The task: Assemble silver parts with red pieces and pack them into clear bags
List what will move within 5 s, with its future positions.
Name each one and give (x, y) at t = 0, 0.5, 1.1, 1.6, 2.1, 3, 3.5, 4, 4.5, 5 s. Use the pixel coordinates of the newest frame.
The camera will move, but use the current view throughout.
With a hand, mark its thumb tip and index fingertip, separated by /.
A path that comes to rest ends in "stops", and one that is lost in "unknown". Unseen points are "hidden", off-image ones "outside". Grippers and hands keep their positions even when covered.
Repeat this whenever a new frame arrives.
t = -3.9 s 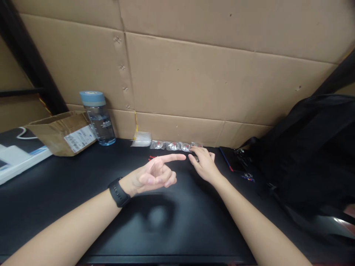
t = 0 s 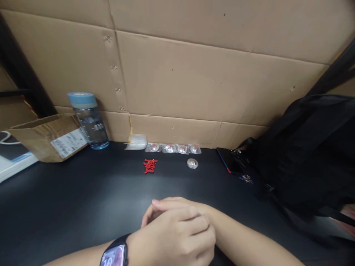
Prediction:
round silver disc: (192, 163) (192, 163) (192, 163) (192, 163) (193, 164) (193, 158) (188, 155) (193, 158) (184, 161) (182, 162)

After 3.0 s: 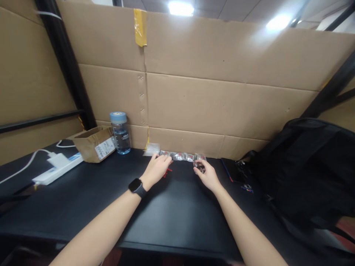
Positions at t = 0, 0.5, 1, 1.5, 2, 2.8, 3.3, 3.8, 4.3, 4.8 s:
round silver disc: (199, 166) (195, 163) (199, 165) (191, 167) (190, 167) (189, 168) (188, 168) (189, 171) (189, 173) (192, 169)
left hand: (171, 162)/(170, 164) (183, 169)/(183, 170) (184, 170)/(184, 172) (187, 168)/(187, 168) (185, 167)/(187, 167) (185, 168)/(186, 169) (185, 167)/(186, 168) (186, 169)/(186, 170) (186, 169)/(186, 171) (192, 175)/(192, 166)
right hand: (196, 168)/(195, 163) (189, 165)/(191, 158) (193, 167)/(196, 158) (189, 173)/(191, 163) (188, 175)/(190, 163) (188, 173)/(189, 168) (188, 171)/(189, 168) (188, 171)/(188, 170) (188, 170)/(189, 173) (193, 166)/(193, 169)

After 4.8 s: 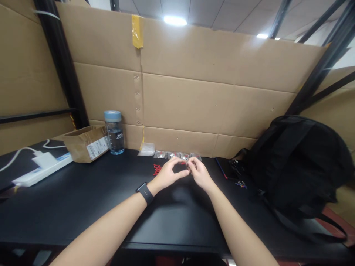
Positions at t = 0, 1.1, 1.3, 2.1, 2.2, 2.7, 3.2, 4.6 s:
round silver disc: (187, 166) (182, 164) (179, 162) (184, 169) (184, 172) (180, 179) stops
round silver disc: hidden hidden hidden hidden hidden (194, 168) (195, 168) (182, 162)
small red plastic piece: (184, 163) (184, 163) (184, 162) (182, 171) (181, 172) (180, 178) stops
left hand: (187, 171)/(187, 162) (187, 172)/(186, 161) (184, 171)/(183, 160) (184, 170)/(184, 169) (183, 169)/(183, 171) (171, 163)/(173, 158) (163, 167)/(164, 166) (180, 163)/(183, 164)
right hand: (188, 162)/(188, 166) (186, 164)/(186, 167) (187, 162)/(188, 166) (184, 165)/(185, 168) (183, 166)/(184, 169) (192, 170)/(192, 164) (193, 171)/(192, 168) (182, 168)/(182, 160)

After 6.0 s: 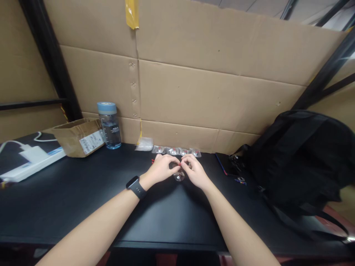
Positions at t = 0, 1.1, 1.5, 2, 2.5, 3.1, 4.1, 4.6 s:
round silver disc: (179, 177) (180, 167) (180, 166) (182, 164) (183, 163) (184, 159) (195, 161) (196, 177)
round silver disc: (181, 166) (181, 165) (181, 164) (183, 164) (185, 163) (185, 159) (196, 161) (197, 176)
small clear plastic bag: hidden hidden hidden hidden hidden (169, 150) (190, 187) (183, 173)
left hand: (180, 167)/(182, 166) (177, 163)/(178, 164) (178, 163)/(178, 165) (167, 155)/(167, 158) (144, 152)/(145, 151) (168, 154)/(167, 154) (188, 202)/(192, 192) (188, 196)/(192, 184)
right hand: (181, 163)/(181, 167) (181, 163)/(183, 164) (181, 162)/(180, 157) (179, 169)/(179, 158) (181, 169)/(181, 158) (181, 160)/(182, 154) (191, 168)/(191, 158) (197, 184)/(193, 173)

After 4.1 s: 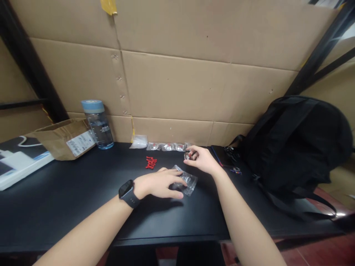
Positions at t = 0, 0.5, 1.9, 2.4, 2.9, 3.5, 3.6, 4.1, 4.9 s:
round silver disc: (189, 155) (192, 170) (183, 171) (182, 168) (179, 161) (176, 163) (176, 164) (176, 162) (174, 167)
round silver disc: (190, 155) (192, 170) (183, 170) (183, 167) hidden hidden hidden hidden hidden
small clear plastic bag: (185, 181) (178, 167) (176, 162) (175, 161) (179, 167) (176, 171) (177, 165) (176, 161) (174, 166)
left hand: (183, 196)/(188, 186) (184, 190)/(188, 178) (182, 189)/(188, 177) (181, 190)/(187, 178) (180, 180)/(180, 180) (170, 167)/(171, 166) (170, 166)/(171, 167) (169, 162)/(168, 165) (168, 164)/(165, 167)
right hand: (186, 162)/(186, 152) (192, 178)/(188, 167) (187, 175)/(185, 169) (184, 170)/(183, 163) (178, 164)/(177, 156) (182, 168)/(182, 165) (182, 168)/(182, 166) (182, 167)/(184, 166) (180, 165)/(177, 161)

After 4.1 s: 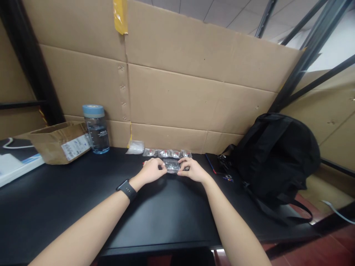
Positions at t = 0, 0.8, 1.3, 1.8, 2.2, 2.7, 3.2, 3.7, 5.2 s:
round silver disc: (183, 165) (183, 165) (183, 165) (183, 165) (183, 165) (183, 165) (183, 165) (184, 166) (171, 160)
small clear plastic bag: (172, 167) (170, 172) (169, 169) (169, 168) (166, 167) (150, 152) hidden hidden hidden
left hand: (165, 168)/(165, 171) (165, 169)/(161, 173) (160, 172)/(168, 162) (165, 168)/(165, 155) (162, 166)/(163, 157) (152, 156)/(155, 154) (159, 164)/(162, 158) (152, 161)/(154, 159) (170, 159)/(171, 162)
right hand: (178, 173)/(179, 172) (176, 172)/(173, 167) (175, 171)/(172, 168) (175, 172)/(173, 166) (174, 171)/(173, 163) (179, 168)/(177, 162) (184, 170)/(183, 163) (184, 169)/(181, 165) (170, 168)/(173, 156)

